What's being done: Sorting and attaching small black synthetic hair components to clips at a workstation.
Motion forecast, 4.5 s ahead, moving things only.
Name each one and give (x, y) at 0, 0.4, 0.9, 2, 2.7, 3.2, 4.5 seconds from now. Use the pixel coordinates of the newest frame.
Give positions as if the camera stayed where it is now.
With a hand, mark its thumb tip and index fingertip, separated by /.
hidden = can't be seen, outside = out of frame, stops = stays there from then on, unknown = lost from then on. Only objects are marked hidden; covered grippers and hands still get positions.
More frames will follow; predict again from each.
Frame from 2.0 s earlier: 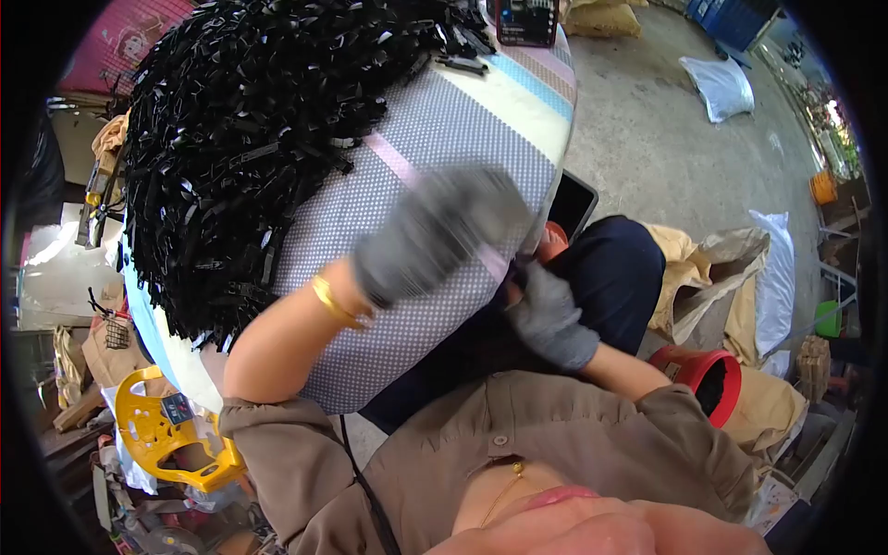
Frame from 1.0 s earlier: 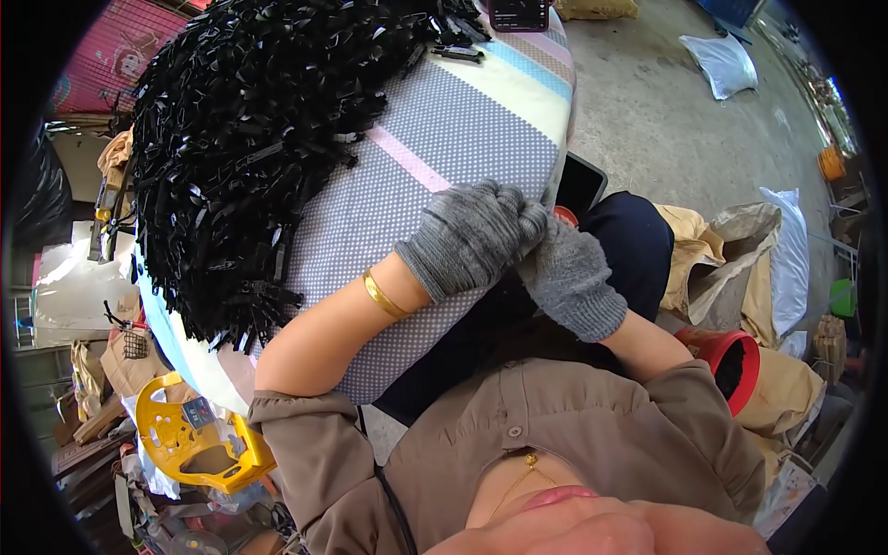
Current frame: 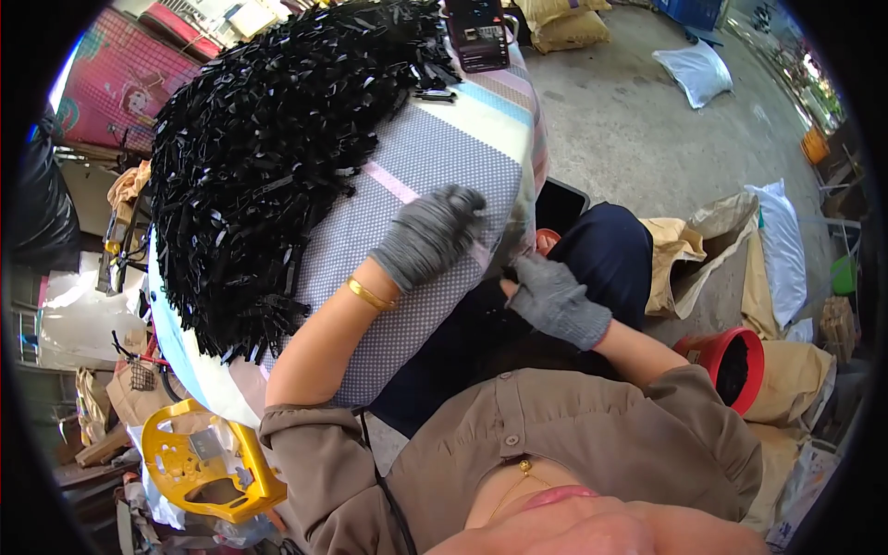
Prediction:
long black plastic clip: hidden hidden (355, 229) (333, 223) (344, 228) (347, 229) (404, 262)
left hand: (474, 226)/(478, 207) (358, 206)/(347, 206) (341, 237)/(348, 222) (307, 234)/(318, 225) (319, 238)/(325, 221) (322, 242)/(327, 224) (297, 287)/(282, 278)
right hand: (507, 284)/(511, 267) (413, 190)/(400, 161) (408, 226)/(402, 209) (346, 193)/(347, 192) (323, 201)/(320, 206) (324, 203)/(330, 207) (329, 166)/(325, 154)

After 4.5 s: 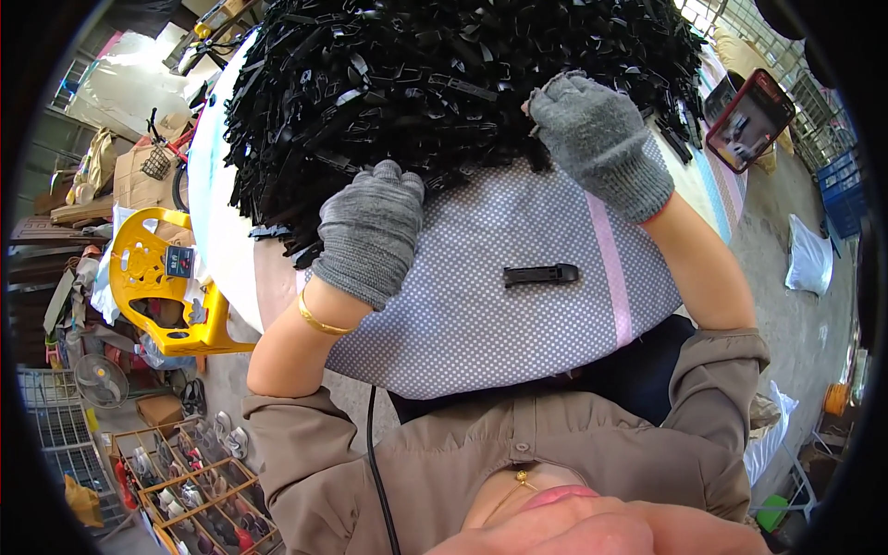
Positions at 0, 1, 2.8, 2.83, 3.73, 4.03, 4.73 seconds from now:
long black plastic clip: hidden (484, 190) (536, 265) (537, 265) (531, 255) stops
long black plastic clip: hidden hidden hidden hidden hidden (473, 210) (484, 187)
left hand: (405, 215)/(392, 192) (482, 221)/(490, 174) (527, 275)/(521, 246) (528, 282)/(521, 249) (458, 223)/(477, 197) (480, 252)/(483, 228) (476, 195)/(490, 190)
right hand: (537, 118)/(541, 102) (534, 170)/(524, 149) (504, 174)/(526, 166) (506, 178)/(526, 168) (516, 173)/(509, 169) (512, 178)/(505, 174) (509, 162)/(496, 165)

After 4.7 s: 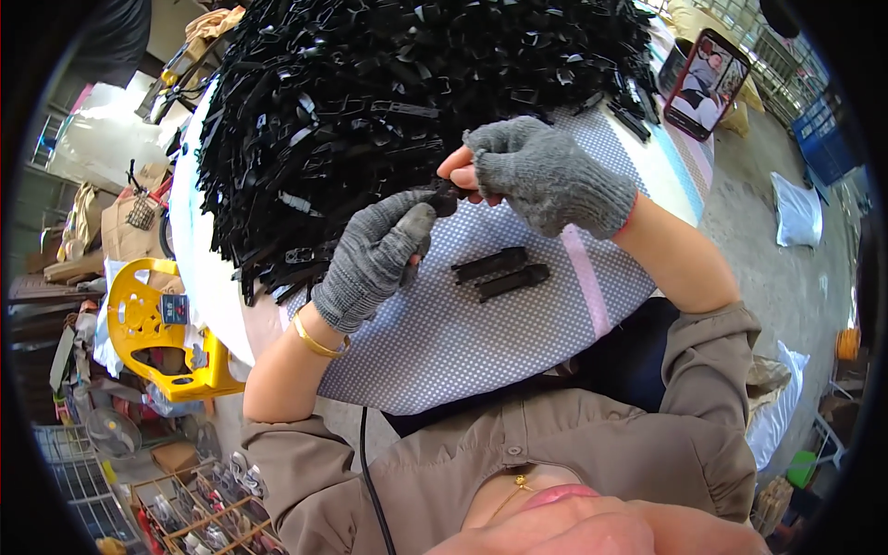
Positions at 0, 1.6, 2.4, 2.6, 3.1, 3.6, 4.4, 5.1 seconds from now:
long black plastic clip: (437, 201) (504, 272) stops
long black plastic clip: hidden hidden (429, 186) (420, 190) (442, 186) (436, 188) (463, 268) (485, 340)
left hand: (426, 211)/(443, 203) (425, 217)/(414, 196) (425, 213)/(418, 149) (412, 219)/(396, 153) (432, 213)/(433, 184) (435, 215)/(445, 211) (482, 250)/(485, 229) (463, 222)/(447, 182)
right hand: (452, 173)/(442, 179) (473, 169)/(479, 151) (456, 145)/(462, 163) (442, 167)/(453, 189) (445, 157)/(458, 177) (458, 137)/(458, 156) (419, 205)/(427, 224) (515, 101)/(527, 90)

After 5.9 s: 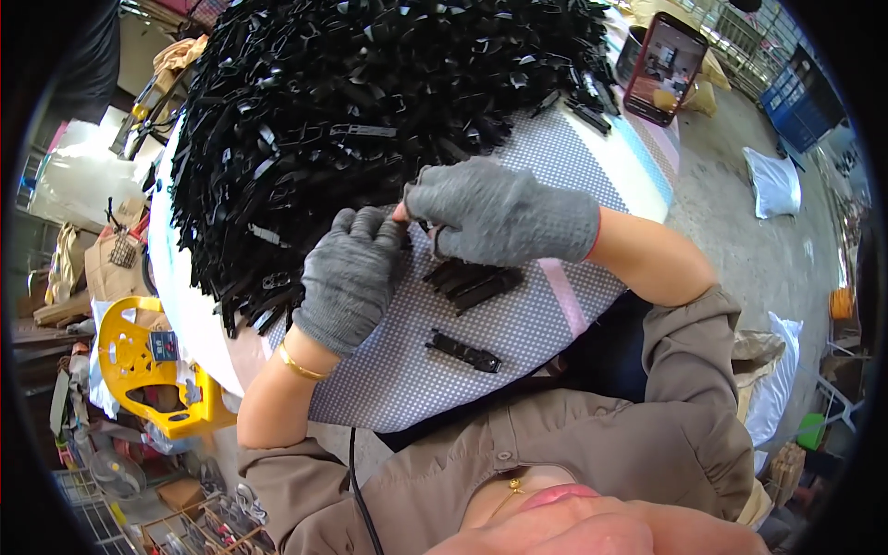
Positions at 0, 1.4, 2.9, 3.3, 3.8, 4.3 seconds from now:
long black plastic clip: hidden (406, 201) (487, 295) (502, 307) stops
left hand: (391, 251)/(397, 216) (396, 216)/(405, 212) (436, 272)/(422, 239) (397, 254)/(383, 229) (393, 219)/(388, 193) (380, 199)/(385, 174)
right hand: (433, 234)/(416, 216) (415, 171)/(432, 185) (455, 124)/(466, 125) (479, 127)/(486, 118) (468, 150)/(469, 134) (445, 152)/(447, 133)

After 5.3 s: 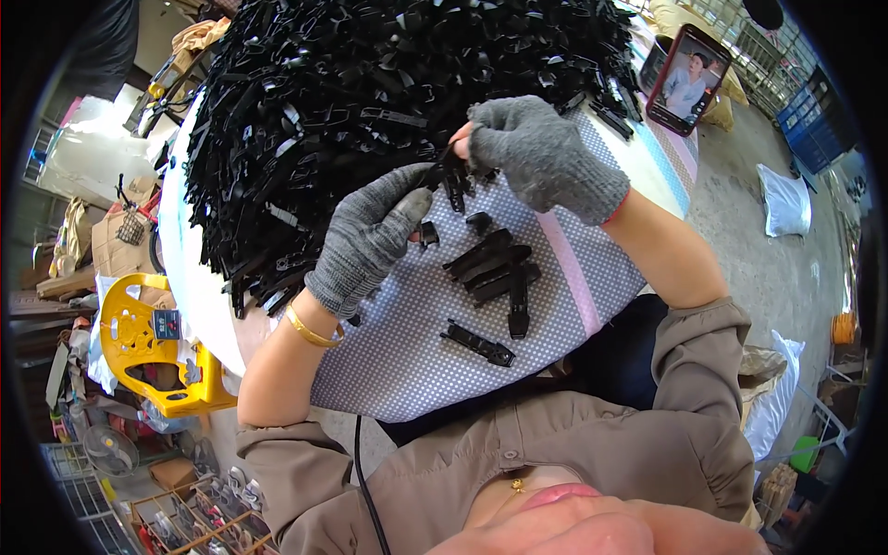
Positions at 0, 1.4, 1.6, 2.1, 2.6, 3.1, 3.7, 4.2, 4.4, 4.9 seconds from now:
long black plastic clip: (431, 178) hidden (496, 233) (498, 332) stops
long black plastic clip: hidden hidden hidden hidden hidden (413, 210) (414, 199) (422, 202) (450, 212) (475, 276)
left hand: (425, 199)/(429, 175) (474, 250)/(482, 221) (488, 260)/(493, 233) (374, 235)/(369, 210) (359, 256)/(377, 234) (411, 231)/(416, 191) (414, 214)/(426, 194) (417, 220)/(425, 202) (433, 232)/(442, 221) (488, 269)/(482, 235)
right hand: (454, 149)/(461, 156) (407, 189)/(413, 218) (468, 110)/(426, 146) (479, 224)/(477, 209) (465, 226)/(460, 204) (438, 200)/(455, 195) (440, 161)/(456, 185) (437, 186)/(456, 202) (429, 167)/(438, 197) (442, 125)/(403, 189)

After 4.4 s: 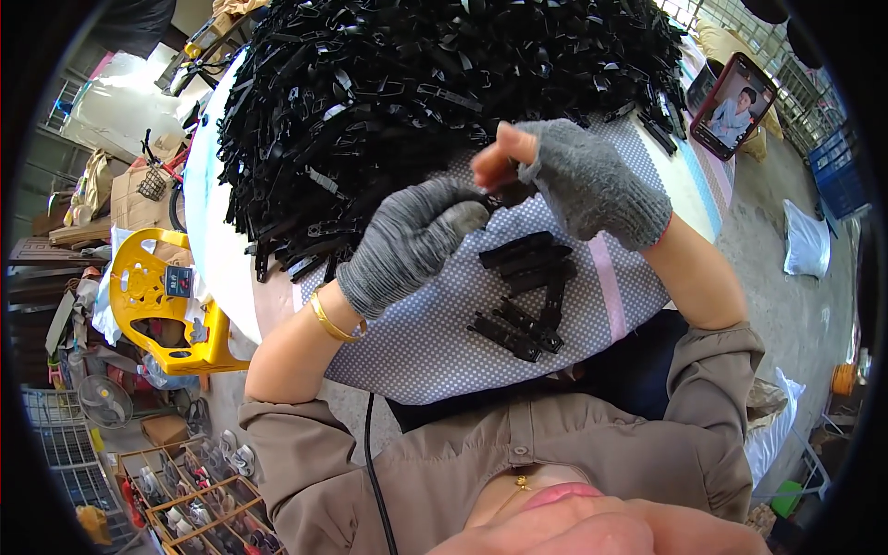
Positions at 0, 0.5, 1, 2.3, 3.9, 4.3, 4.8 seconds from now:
long black plastic clip: (497, 198) (513, 266) (526, 330) stops
long black plastic clip: hidden hidden hidden (474, 178) (515, 283) stops
long black plastic clip: hidden hidden hidden hidden hidden (459, 177) (485, 183)
small black plastic cap: (472, 218) (469, 218) (466, 219) (494, 163) hidden hidden hidden
left hand: (479, 216)/(486, 206) (529, 260)/(525, 226) (410, 211)/(416, 192) (461, 192)/(466, 179) (482, 176)/(500, 156) (475, 209)/(462, 171) (478, 195)/(486, 183)
right hand: (485, 150)/(486, 182) (510, 109)/(454, 168) (488, 235)/(481, 211) (487, 153)/(496, 173) (546, 88)/(557, 79) (507, 206)/(501, 195) (501, 152)/(500, 155)

